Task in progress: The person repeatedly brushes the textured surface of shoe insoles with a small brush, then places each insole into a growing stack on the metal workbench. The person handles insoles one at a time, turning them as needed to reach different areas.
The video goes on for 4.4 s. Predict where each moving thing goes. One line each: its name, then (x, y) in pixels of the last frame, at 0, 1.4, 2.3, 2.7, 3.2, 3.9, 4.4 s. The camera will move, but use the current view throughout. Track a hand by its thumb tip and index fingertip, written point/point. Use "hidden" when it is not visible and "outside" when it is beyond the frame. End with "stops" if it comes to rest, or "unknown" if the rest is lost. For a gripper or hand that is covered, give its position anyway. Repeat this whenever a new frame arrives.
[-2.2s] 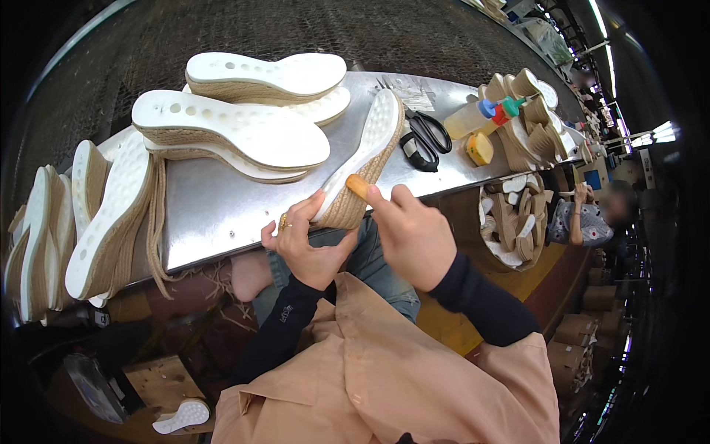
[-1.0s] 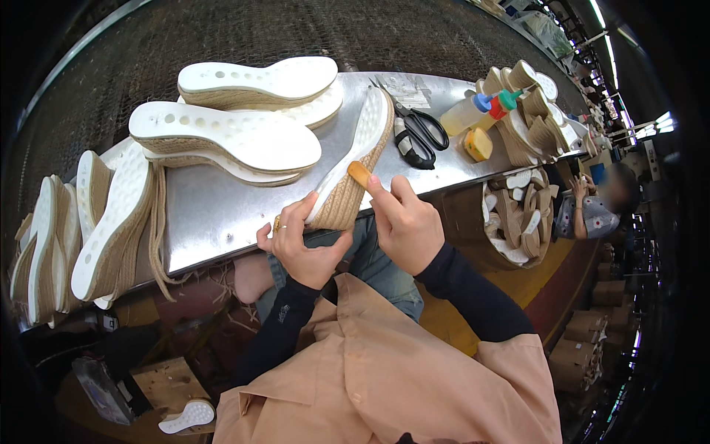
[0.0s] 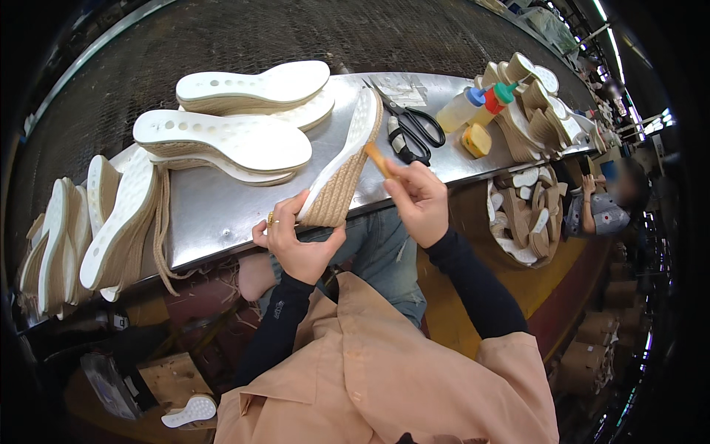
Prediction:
small wooden-handled brush: (379, 162) (449, 174) (474, 140) (487, 139) (381, 172) (378, 161) (376, 167)
white wedge sole with jute sides: (345, 161) (357, 156) (323, 205) (313, 213) (314, 213) (321, 216) (320, 216)
left hand: (338, 226)/(309, 194) (382, 200)/(375, 139) (296, 234)/(267, 199) (284, 252)/(266, 238) (278, 260)/(266, 246) (287, 262)/(275, 249) (290, 260)/(277, 247)
right hand: (387, 185)/(388, 161) (450, 191)/(449, 180) (482, 148)/(481, 146) (493, 150)/(491, 138) (391, 185)/(385, 173) stops

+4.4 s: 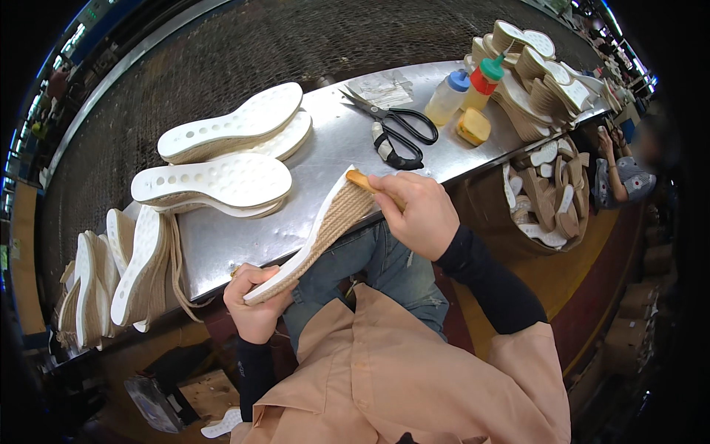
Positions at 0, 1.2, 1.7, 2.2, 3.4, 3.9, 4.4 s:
small wooden-handled brush: (362, 181) (365, 179) (352, 192) (346, 202) (336, 216) (343, 215) (335, 227)
right hand: (380, 196)/(375, 179) (383, 192)/(375, 174) (378, 220)/(359, 198) (380, 231)/(361, 203) (371, 239)/(361, 219) (368, 232)/(355, 213) (365, 249)/(349, 232)

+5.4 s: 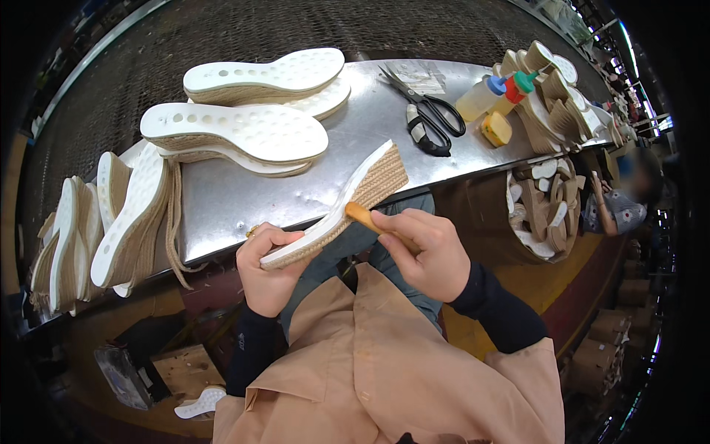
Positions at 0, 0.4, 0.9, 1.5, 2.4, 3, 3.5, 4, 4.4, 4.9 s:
small wooden-handled brush: (363, 216) (359, 216) (358, 194) (360, 198) (364, 205) (397, 190) (414, 144) (337, 120) (344, 116) (391, 137)
white wedge sole with jute sides: (338, 215) (340, 209) (337, 210) (331, 219) (336, 208) (338, 205) (302, 188) (234, 119) stops
left hand: (314, 249)/(302, 239) (315, 248)/(302, 237) (314, 247)/(302, 234) (316, 244)/(304, 232) (308, 244)/(295, 233) (305, 245)/(291, 235) (240, 222)/(215, 195) (179, 142)/(138, 104) (198, 145)/(123, 120) (144, 277)/(97, 254)
right hand: (390, 237)/(378, 216) (385, 244)/(374, 219) (398, 214)/(380, 200) (378, 213)/(374, 206) (385, 225)/(377, 204) (403, 209)/(403, 185) (381, 184)/(381, 143) (293, 151)/(316, 118) (300, 144)/(323, 112) (363, 153)/(368, 137)

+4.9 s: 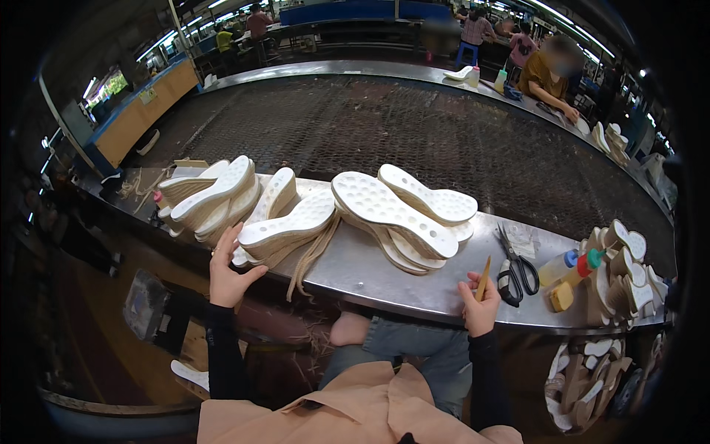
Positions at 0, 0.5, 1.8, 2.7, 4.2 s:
small wooden-handled brush: (483, 281) (481, 286) (391, 279) (566, 301) (489, 281)
white wedge sole with jute sides: (273, 199) (273, 199) (267, 210) (313, 208) (431, 303)
white wedge sole with jute sides: (288, 226) (275, 219) (282, 226) stops
left hand: (263, 267)/(241, 224) (257, 249)/(238, 230) (254, 271)/(251, 235) (192, 279)/(225, 242) (385, 323)/(388, 309)
right hand: (459, 284)/(468, 275) (460, 290)/(465, 283) (377, 289)/(377, 285) (568, 315)/(571, 310) (495, 298)/(496, 286)

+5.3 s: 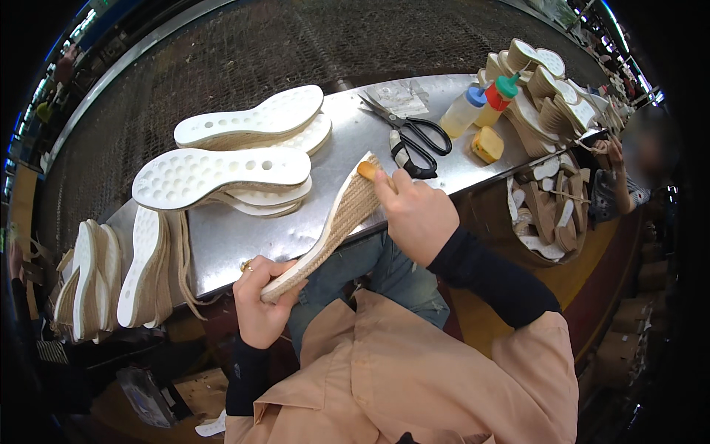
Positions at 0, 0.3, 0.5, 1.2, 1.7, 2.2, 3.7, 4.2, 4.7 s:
small wooden-handled brush: (368, 172) (373, 176) (369, 177) (359, 189) (358, 193) (390, 226) (632, 205) (525, 202) (360, 206)
white wedge sole with jute sides: (333, 228) (335, 227) (334, 228) (333, 228) (331, 229) (314, 201) (314, 201) (314, 201) (317, 209)
braided jute strip: (183, 264) (183, 264) (183, 264) (183, 264) (183, 264) (184, 251) (586, 216) hidden hidden
left hand: (301, 282)/(293, 267) (303, 281)/(294, 267) (304, 282)/(294, 269) (304, 280)/(296, 266) (303, 273)/(294, 258) (201, 279)/(182, 265) (217, 283)/(198, 255) (253, 268)/(221, 227) (288, 253)/(275, 243)
right hand: (395, 200)/(382, 179) (397, 196)/(388, 175) (396, 206)/(380, 182) (389, 219)/(373, 200) (386, 216)/(371, 198) (376, 244)/(378, 230) (620, 191)/(624, 195) (532, 215)/(519, 209) (379, 226)/(372, 203)

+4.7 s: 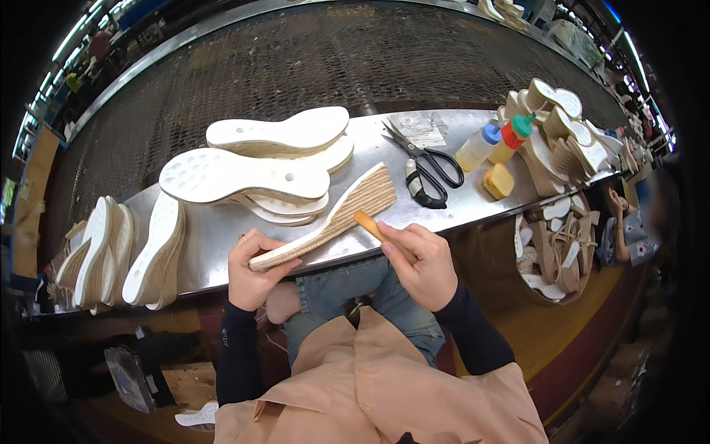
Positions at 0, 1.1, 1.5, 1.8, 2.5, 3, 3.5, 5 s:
small wooden-handled brush: (371, 226) (362, 203) (358, 199) (354, 219) (346, 222) (359, 223) (348, 235) (509, 164)
white wedge sole with jute sides: (331, 224) (330, 227) (330, 227) (331, 226) (330, 228) (332, 228) (332, 231) (375, 172)
left hand: (297, 261)/(286, 250) (302, 267)/(285, 259) (302, 267)/(286, 259) (302, 267)/(286, 258) (302, 265)/(290, 254) (302, 264)/(289, 253) (303, 265)/(288, 256) (386, 235)/(340, 111)
right hand: (386, 247)/(382, 225) (378, 226)/(373, 205) (376, 225)/(369, 202) (374, 235)/(366, 216) (371, 237)/(362, 227) (374, 241)/(365, 226) (369, 246)/(358, 233) (515, 183)/(516, 167)

